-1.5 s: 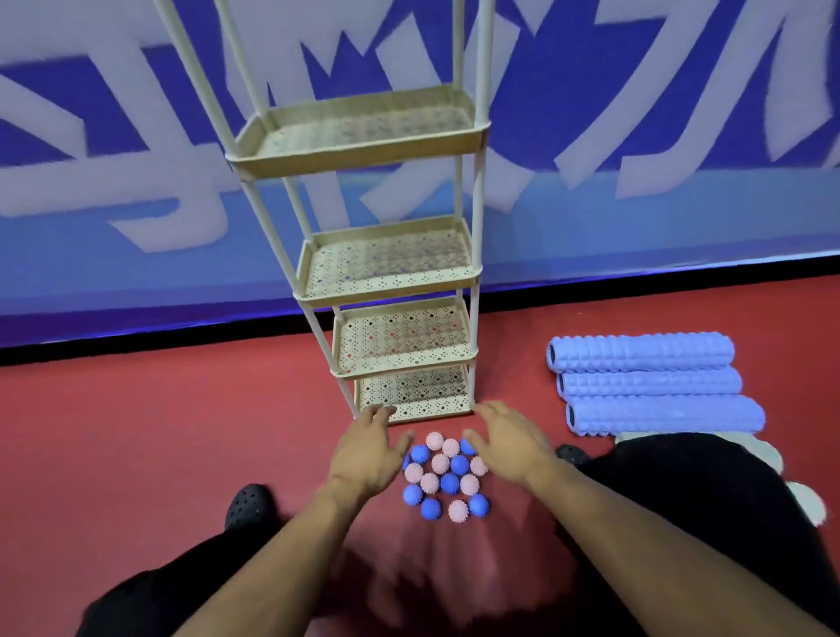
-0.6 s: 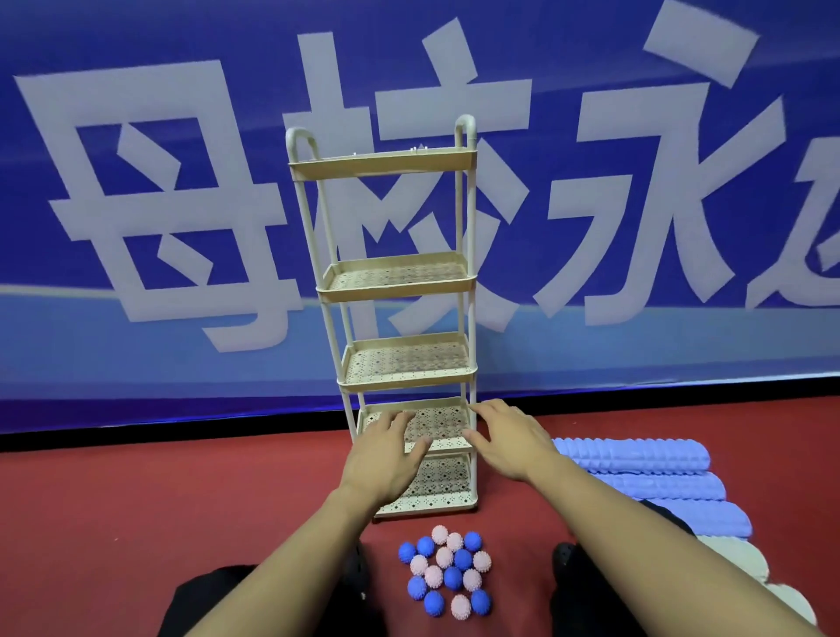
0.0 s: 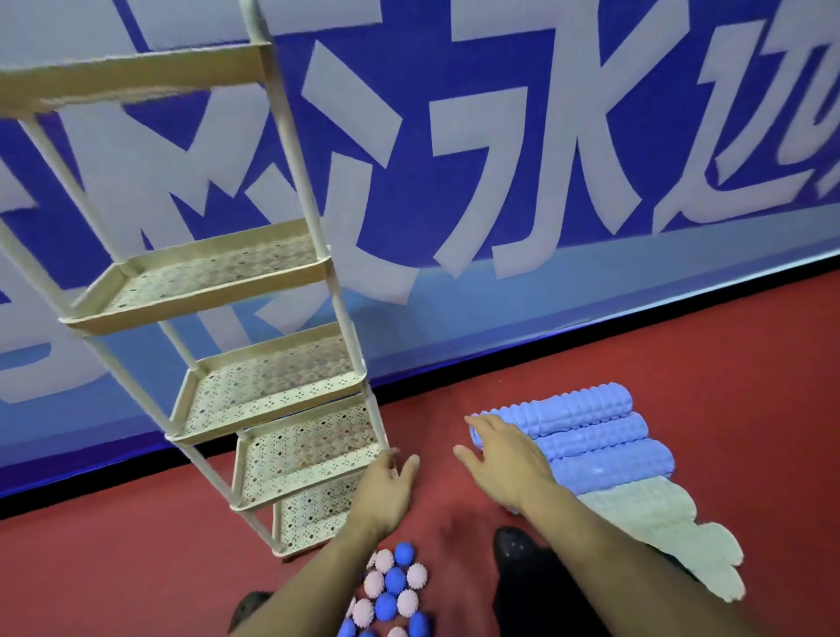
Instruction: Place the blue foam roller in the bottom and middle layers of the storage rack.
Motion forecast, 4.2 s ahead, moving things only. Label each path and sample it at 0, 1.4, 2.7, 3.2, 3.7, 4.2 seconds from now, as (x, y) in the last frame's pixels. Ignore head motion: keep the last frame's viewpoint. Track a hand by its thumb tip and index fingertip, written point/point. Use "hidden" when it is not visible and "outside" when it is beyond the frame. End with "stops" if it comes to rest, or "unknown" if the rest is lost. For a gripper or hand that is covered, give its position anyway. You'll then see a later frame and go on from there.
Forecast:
blue foam roller: (551, 412) (537, 423) (312, 531) (311, 524) (323, 529) (366, 537)
left hand: (421, 456)/(404, 455) (482, 422)/(466, 428) (153, 565)/(167, 560) (178, 537)/(185, 534) (193, 555)/(200, 551) (252, 545)/(244, 533)
right hand: (458, 445)/(468, 418) (517, 433)/(527, 404) (357, 516)/(369, 526) (313, 511)/(361, 466) (317, 506)/(312, 523) (354, 506)/(348, 530)

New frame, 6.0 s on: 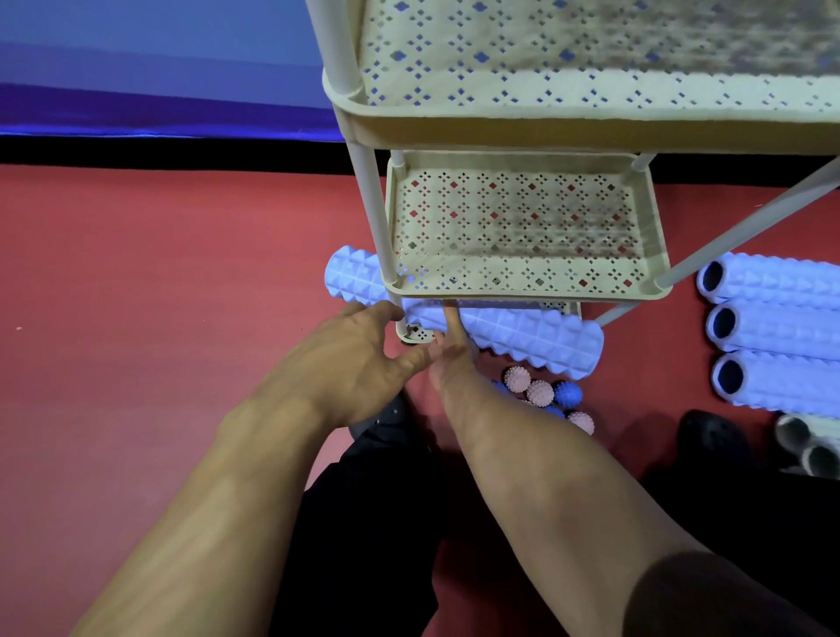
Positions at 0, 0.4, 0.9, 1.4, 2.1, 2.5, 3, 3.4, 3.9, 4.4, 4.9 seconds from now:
blue foam roller: (462, 319) (462, 318) (461, 314) (469, 308) (481, 300) (488, 304) stops
blue foam roller: (781, 281) (781, 281) (781, 281) (781, 281) (781, 281) (781, 281) (781, 281) (781, 281) (807, 288) (809, 280) (829, 250)
left hand: (441, 342)/(411, 304) (448, 341)/(414, 307) (456, 340)/(418, 298) (463, 341)/(425, 299) (486, 342)/(440, 298) (650, 384)/(571, 311) outside/(835, 307) outside outside/(806, 266) outside/(801, 273) outside
right hand: (439, 318)/(430, 319) (449, 340)/(458, 354) (474, 347)/(508, 335) unknown

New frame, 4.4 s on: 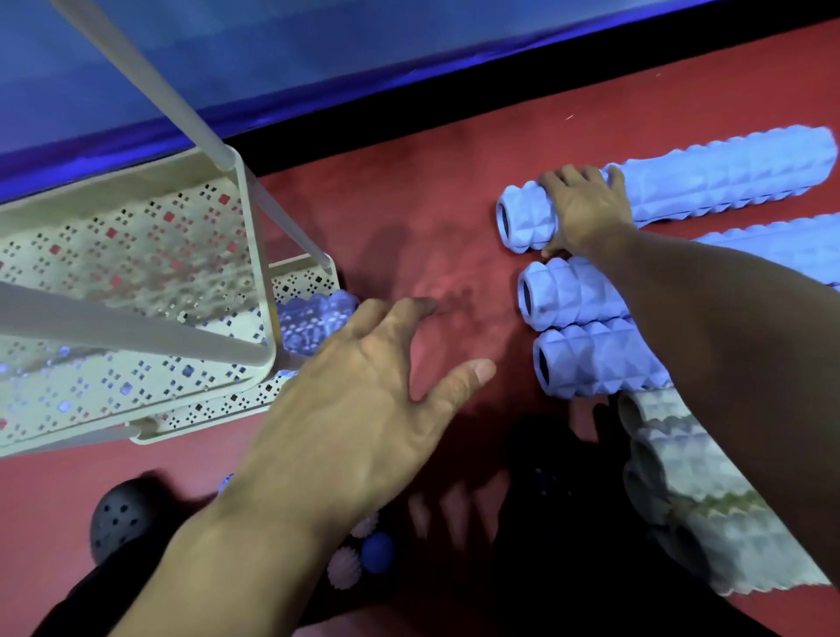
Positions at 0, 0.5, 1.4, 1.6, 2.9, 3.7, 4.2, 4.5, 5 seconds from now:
blue foam roller: (667, 185) (654, 156) (226, 608) (149, 626) (300, 453) (270, 395) (213, 393) (212, 392) (170, 405)
left hand: (494, 364)/(446, 282) (562, 421)/(472, 289) unknown
right hand: (544, 259)/(547, 185) (538, 207)/(586, 122) unknown

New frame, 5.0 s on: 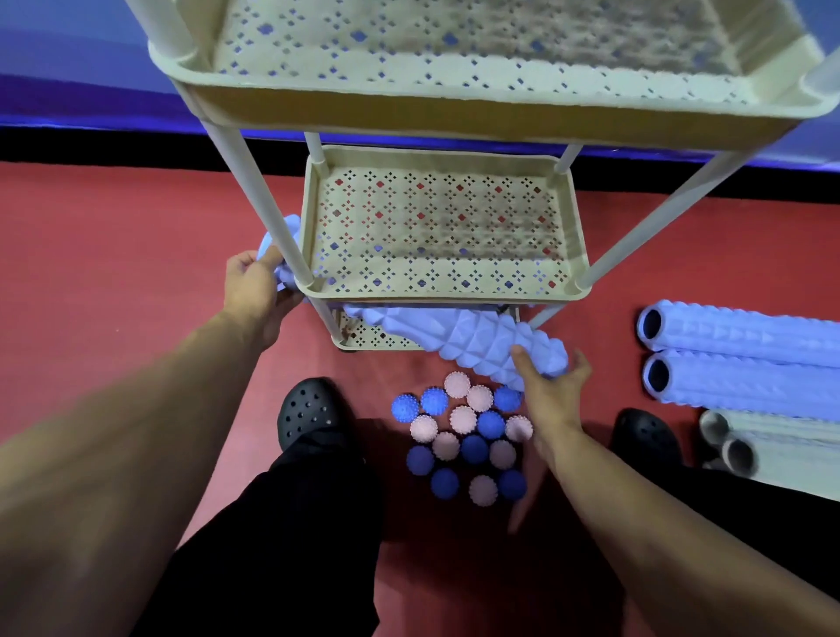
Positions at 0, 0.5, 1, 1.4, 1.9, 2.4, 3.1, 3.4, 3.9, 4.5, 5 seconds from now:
blue foam roller: (417, 319) (403, 315) (394, 311) (377, 303) (374, 298) (406, 287) (426, 287) (431, 289) (418, 280) stops
left hand: (288, 249)/(283, 254) (278, 249)/(271, 247) (255, 241)/(247, 235) (221, 239)/(214, 229) (226, 260)/(216, 261) (261, 275)/(250, 272) (293, 303)/(287, 277) (308, 331)/(295, 286) (309, 334)/(271, 294) (569, 452)/(494, 346) outside/(738, 390)
right hand: (510, 347)/(564, 349) (508, 348)/(545, 345) (506, 347)/(535, 343) (496, 330)/(535, 324) (500, 310)/(523, 307) (526, 317)/(548, 288) (535, 320)/(569, 286) (536, 329)/(579, 280) (540, 358)/(557, 317) (761, 488)/(742, 384) outside

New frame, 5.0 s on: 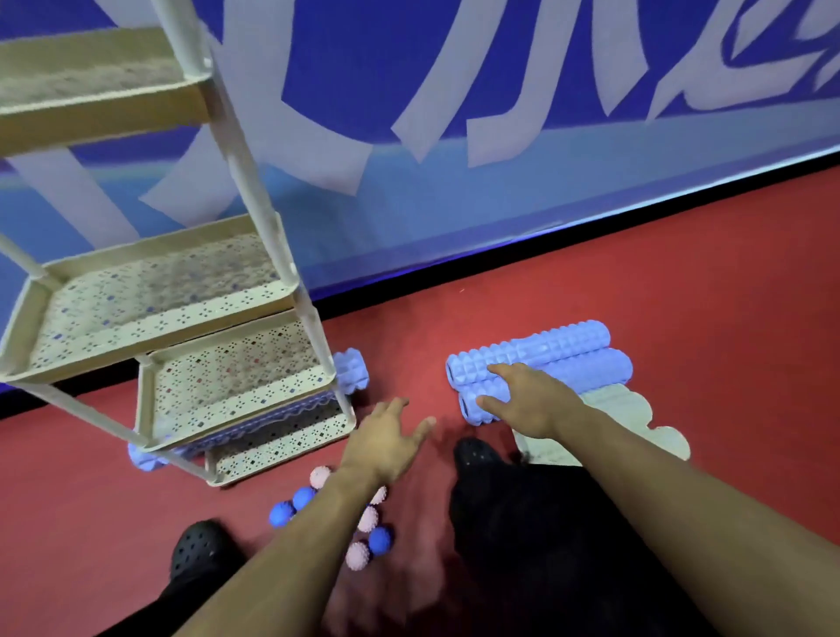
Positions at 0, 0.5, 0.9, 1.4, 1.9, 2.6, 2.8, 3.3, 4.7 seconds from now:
blue foam roller: (529, 352) (529, 352) (528, 357) (521, 358) (511, 339) (432, 363) (343, 392) (264, 430) (268, 394)
left hand: (433, 418)/(407, 403) (465, 388)/(445, 390) (481, 371)/(455, 354) (474, 385)/(454, 359) (463, 359)/(433, 337) (294, 440)/(255, 371) (162, 521)/(115, 430) outside (164, 408)/(173, 426)
right hand: (482, 403)/(491, 374) (508, 378)/(516, 359) (513, 347)/(523, 323) (522, 354)/(529, 328) (511, 346)/(523, 310) (450, 389)/(463, 312) (417, 416)/(442, 320) (384, 370)/(374, 397) (319, 388)/(319, 406)

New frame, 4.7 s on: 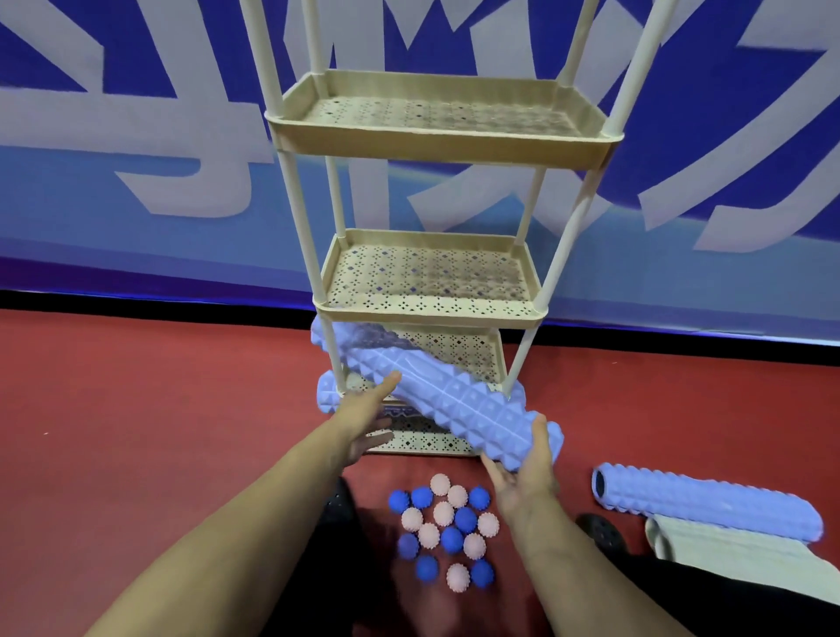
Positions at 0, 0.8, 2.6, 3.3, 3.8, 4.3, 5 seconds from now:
blue foam roller: (437, 391) (432, 382) (372, 348) (402, 346) (425, 344) (418, 341) (418, 341)
left hand: (403, 374)/(388, 390) (429, 395)/(427, 341) (384, 369)/(382, 365) unknown
right hand: (529, 411)/(511, 426) (532, 390)/(519, 397) (486, 372)/(501, 370) (491, 380)/(518, 357) (510, 397)/(535, 362) (569, 434)/(579, 399) (700, 445)/(715, 424)

